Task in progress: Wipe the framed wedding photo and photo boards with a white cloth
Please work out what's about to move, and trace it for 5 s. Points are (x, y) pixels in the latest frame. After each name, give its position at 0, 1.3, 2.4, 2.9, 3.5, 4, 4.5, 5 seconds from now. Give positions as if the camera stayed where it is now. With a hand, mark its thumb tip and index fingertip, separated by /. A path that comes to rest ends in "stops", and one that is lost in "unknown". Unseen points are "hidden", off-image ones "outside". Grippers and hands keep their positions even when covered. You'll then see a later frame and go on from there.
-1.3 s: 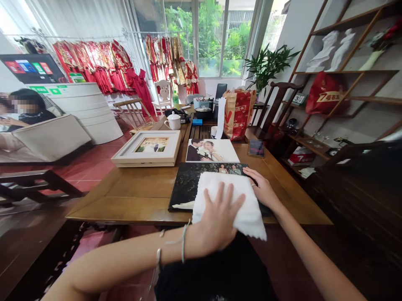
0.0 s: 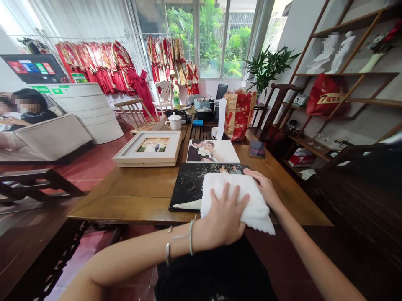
white cloth: (234, 201) (224, 181) (217, 206) (206, 171) (202, 204) (201, 173) (202, 196) (206, 179)
left hand: (246, 223)/(249, 196) (235, 198)/(237, 177) (220, 229)/(234, 200) (210, 184)/(219, 168) (195, 227)/(219, 200) (199, 185)/(211, 168) (195, 215)/(217, 191) (208, 195)/(220, 174)

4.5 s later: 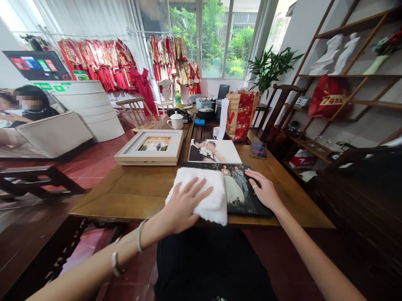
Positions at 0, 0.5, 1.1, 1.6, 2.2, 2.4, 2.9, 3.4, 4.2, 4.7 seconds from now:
white cloth: (199, 194) (203, 177) (206, 170) (221, 210) (215, 176) (220, 200) (219, 175) (227, 199) (220, 181) (221, 185)
left hand: (190, 213)/(213, 189) (205, 193)/(217, 173) (208, 184)/(217, 167) (223, 234)/(241, 205) (222, 192)/(229, 173) (221, 224)/(238, 197) (223, 191)/(234, 174) (234, 223)/(245, 197) (228, 201)/(234, 179) (229, 205)/(236, 183)

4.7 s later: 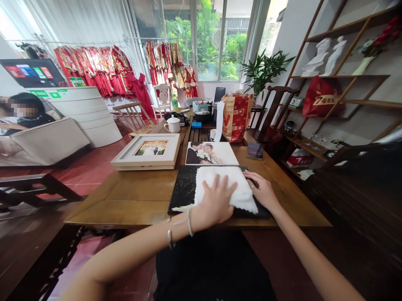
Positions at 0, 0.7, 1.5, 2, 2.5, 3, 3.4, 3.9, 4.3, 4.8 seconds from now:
white cloth: (224, 187) (227, 214) (225, 219) (211, 178) (209, 192) (203, 185) (202, 203) (198, 176) (190, 208) (200, 173)
left hand: (232, 206)/(237, 184) (229, 238)/(245, 209) (229, 245)/(243, 212) (214, 193)/(224, 175) (209, 211)/(225, 187) (200, 203)/(217, 182) (195, 228)/(219, 199) (195, 190)/(210, 174) (179, 230)/(208, 201) (200, 184)/(211, 169)

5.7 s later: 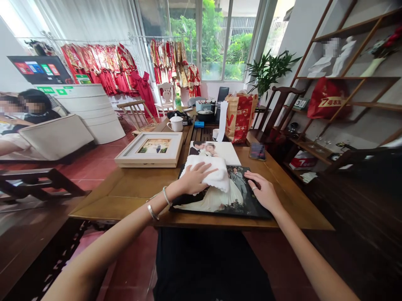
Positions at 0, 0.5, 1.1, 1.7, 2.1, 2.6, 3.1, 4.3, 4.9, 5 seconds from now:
white cloth: (205, 173) (220, 215) (213, 184) (215, 173) (217, 195) (222, 176) (233, 205) (226, 203) (223, 197) (224, 215)
left hand: (204, 185)/(217, 171) (213, 239)/(239, 211) (216, 201)/(227, 181) (221, 185)/(226, 169) (221, 217)/(233, 192) (230, 192)/(235, 174) (245, 230)/(251, 201) (234, 226)/(243, 199) (230, 222)/(238, 194) (232, 243)/(242, 209)
right hand: (249, 180)/(242, 176) (247, 178)/(239, 175) (247, 180)/(239, 176) (248, 181)/(240, 177) (245, 178)/(238, 175) (246, 181)/(241, 174) (249, 172)/(245, 168) (245, 177)/(238, 173) stops

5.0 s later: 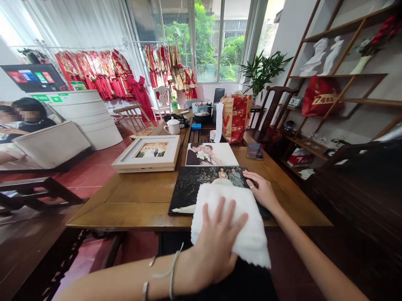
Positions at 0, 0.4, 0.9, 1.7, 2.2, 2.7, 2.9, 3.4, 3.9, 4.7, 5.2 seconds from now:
white cloth: (229, 222) (219, 185) (222, 216) (211, 212) (204, 178) (203, 217) (204, 203) (200, 181) (203, 200) (216, 212) (215, 176)
left hand: (238, 251)/(247, 214) (225, 201)/(232, 181) (228, 241)/(240, 209) (209, 230)/(225, 200) (206, 192)/(216, 175) (191, 236)/(218, 205) (196, 225)/(220, 199) (200, 195)/(212, 177) (198, 218)/(217, 195) (215, 236)/(234, 205) (221, 189)/(227, 172)

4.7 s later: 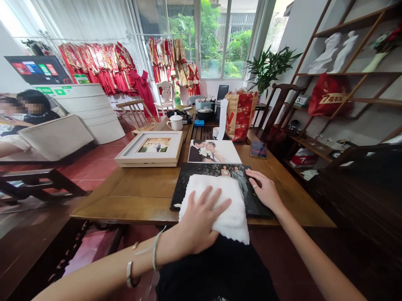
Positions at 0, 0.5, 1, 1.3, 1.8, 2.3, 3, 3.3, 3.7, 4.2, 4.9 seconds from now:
white cloth: (214, 207) (214, 173) (213, 200) (218, 172) (380, 180) outside outside (243, 171) (220, 185) (219, 182) (219, 203)
left hand: (213, 229)/(231, 201) (220, 185)/(226, 169) (216, 222)/(230, 197) (225, 185)/(230, 169) (388, 195)/(394, 176) outside outside (254, 186)/(257, 168) (223, 203)/(234, 184) (224, 196)/(233, 179) (219, 226)/(236, 201)
right hand: (250, 178)/(243, 174) (249, 181)/(242, 177) (242, 179)/(236, 174) (253, 180)/(245, 175) (376, 164)/(362, 161) outside outside (277, 179)/(267, 175) (246, 179)/(239, 175) stops

